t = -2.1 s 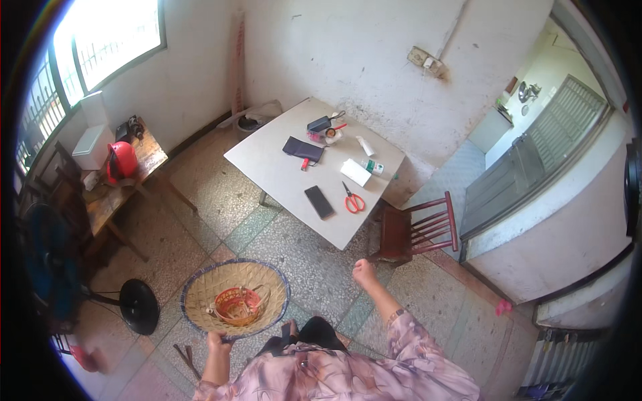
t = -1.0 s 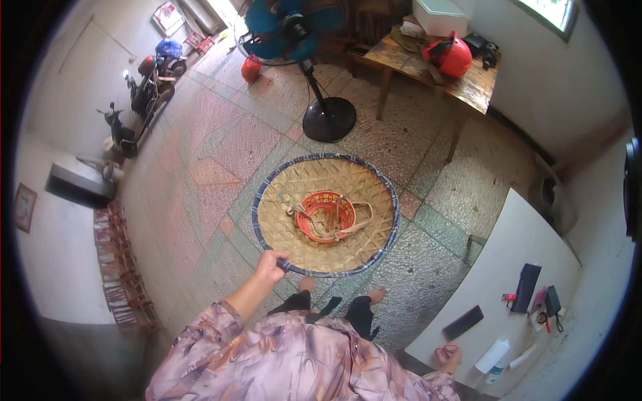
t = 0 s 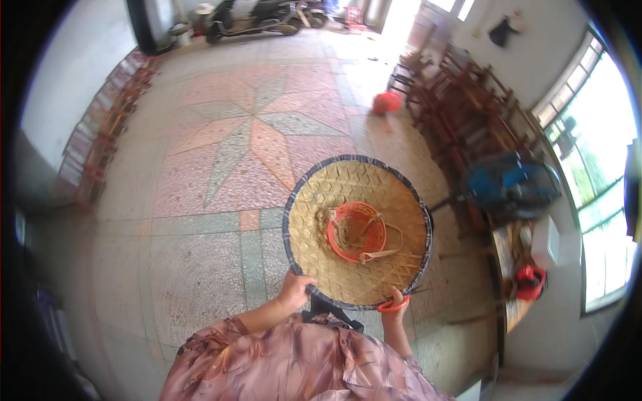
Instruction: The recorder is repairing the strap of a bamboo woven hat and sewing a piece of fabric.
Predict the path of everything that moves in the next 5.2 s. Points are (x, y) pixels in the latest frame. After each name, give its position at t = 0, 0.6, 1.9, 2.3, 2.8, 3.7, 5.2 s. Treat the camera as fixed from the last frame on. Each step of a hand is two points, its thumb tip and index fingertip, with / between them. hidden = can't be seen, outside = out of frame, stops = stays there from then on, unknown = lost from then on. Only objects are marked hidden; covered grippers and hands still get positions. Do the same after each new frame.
woven bamboo hat with blue rim: (357, 232) (340, 158) (313, 75) (334, 67) (351, 59) (372, 53) (386, 40)
red-handled scissors: (397, 301) (404, 187) (344, 72) (354, 51) (368, 43) (383, 40) (391, 26)
left hand: (315, 281)/(313, 266) (280, 141)/(276, 135) (274, 54)/(277, 57) (300, 34)/(304, 35) (324, 23)/(324, 26) (351, 21)/(352, 22) (376, 16)/(376, 17)
right hand: (391, 292)/(386, 293) (395, 194)/(389, 185) (342, 83)/(340, 83) (351, 61)/(351, 62) (364, 53)/(365, 51) (382, 46)/(381, 47) (390, 33)/(390, 32)

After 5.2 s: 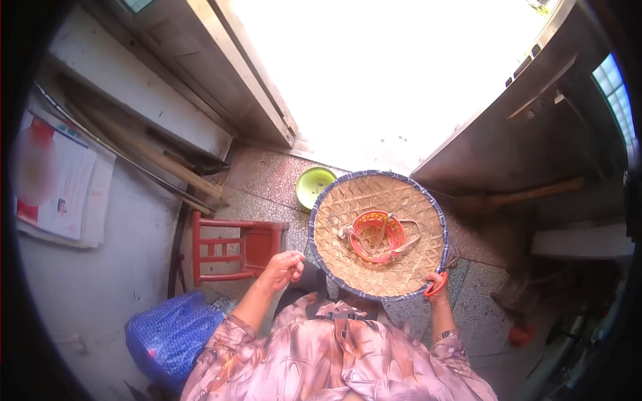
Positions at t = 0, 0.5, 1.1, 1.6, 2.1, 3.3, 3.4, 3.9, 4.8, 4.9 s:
woven bamboo hat with blue rim: (378, 236) (383, 233) (390, 226) (371, 219) stops
red-handled scissors: (438, 282) (438, 277) (413, 265) (331, 245) (331, 236) (320, 186) (319, 187) (315, 192) (306, 201) (295, 203)
left hand: (298, 255)/(303, 258) (311, 248)/(312, 252) (333, 217)/(333, 219) (331, 215)/(331, 218) (328, 214)/(328, 217) (144, 138)/(147, 136) (147, 178)/(149, 177) (198, 215)/(197, 214) (196, 233)/(197, 234) (193, 236)/(194, 236)
right hand: (429, 276)/(433, 278) (429, 273)/(428, 273) (412, 259)/(417, 259) (327, 238)/(328, 240) (326, 228)/(326, 232) (316, 188)/(317, 190) (318, 189)/(319, 191) (322, 186)/(322, 186) (300, 200)/(302, 197) (290, 204)/(292, 201)

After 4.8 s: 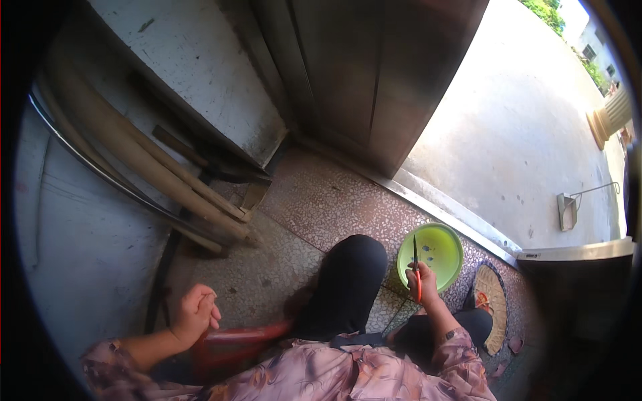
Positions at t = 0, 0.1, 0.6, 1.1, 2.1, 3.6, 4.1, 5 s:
red-handled scissors: (417, 275) (401, 274) (413, 304) hidden hidden hidden (394, 390) outside
right hand: (407, 271)/(410, 267) (392, 274)/(394, 269) (408, 302)/(406, 298) (373, 171)/(371, 163) (198, 54)/(207, 53) (288, 63)/(300, 67) outside/(376, 382) outside

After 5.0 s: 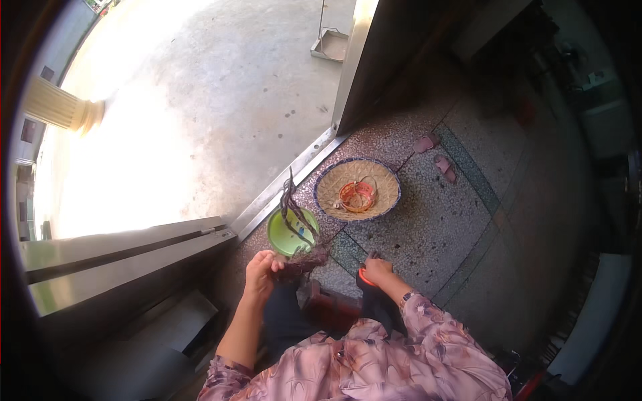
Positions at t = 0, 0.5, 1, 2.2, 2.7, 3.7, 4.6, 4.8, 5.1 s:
red-handled scissors: (365, 274) (348, 244) hidden (344, 240) stops
bundle of dark purple threads: (305, 260) (311, 231) (331, 266) (312, 294) (323, 298) (300, 297) (299, 300) (314, 304) (312, 300)
single red thread: hidden hidden hidden hidden hidden hidden hidden (366, 273) (383, 271)
left hand: (268, 256)/(271, 256) (301, 223)/(304, 224) (320, 251)/(324, 251) (272, 281)/(275, 281) (316, 290)/(317, 289) (326, 285)/(327, 285) (320, 290)/(321, 289) (309, 291)/(310, 291) (307, 289)/(307, 287)
right hand: (360, 271)/(367, 262) (348, 242)/(358, 235) (341, 257)/(340, 248) (343, 284)/(336, 282) (344, 282)/(340, 279) (338, 299)/(335, 298) (349, 287)/(349, 286) (382, 264)/(379, 263) (425, 259)/(423, 259)

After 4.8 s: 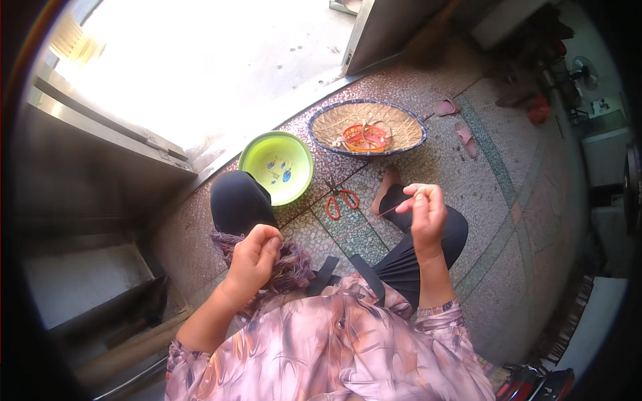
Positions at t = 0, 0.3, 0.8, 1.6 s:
bundle of dark purple threads: (283, 264) (278, 253) (162, 238) hidden
single red thread: (392, 210) (422, 208) (395, 259) (420, 287)
left hand: (276, 241)/(279, 241) (272, 238)/(272, 233) (124, 220)/(126, 223) (306, 252)/(310, 239)
right hand: (419, 196)/(414, 194) (487, 190)/(485, 188) (567, 234)/(565, 234) (444, 250)/(449, 229)

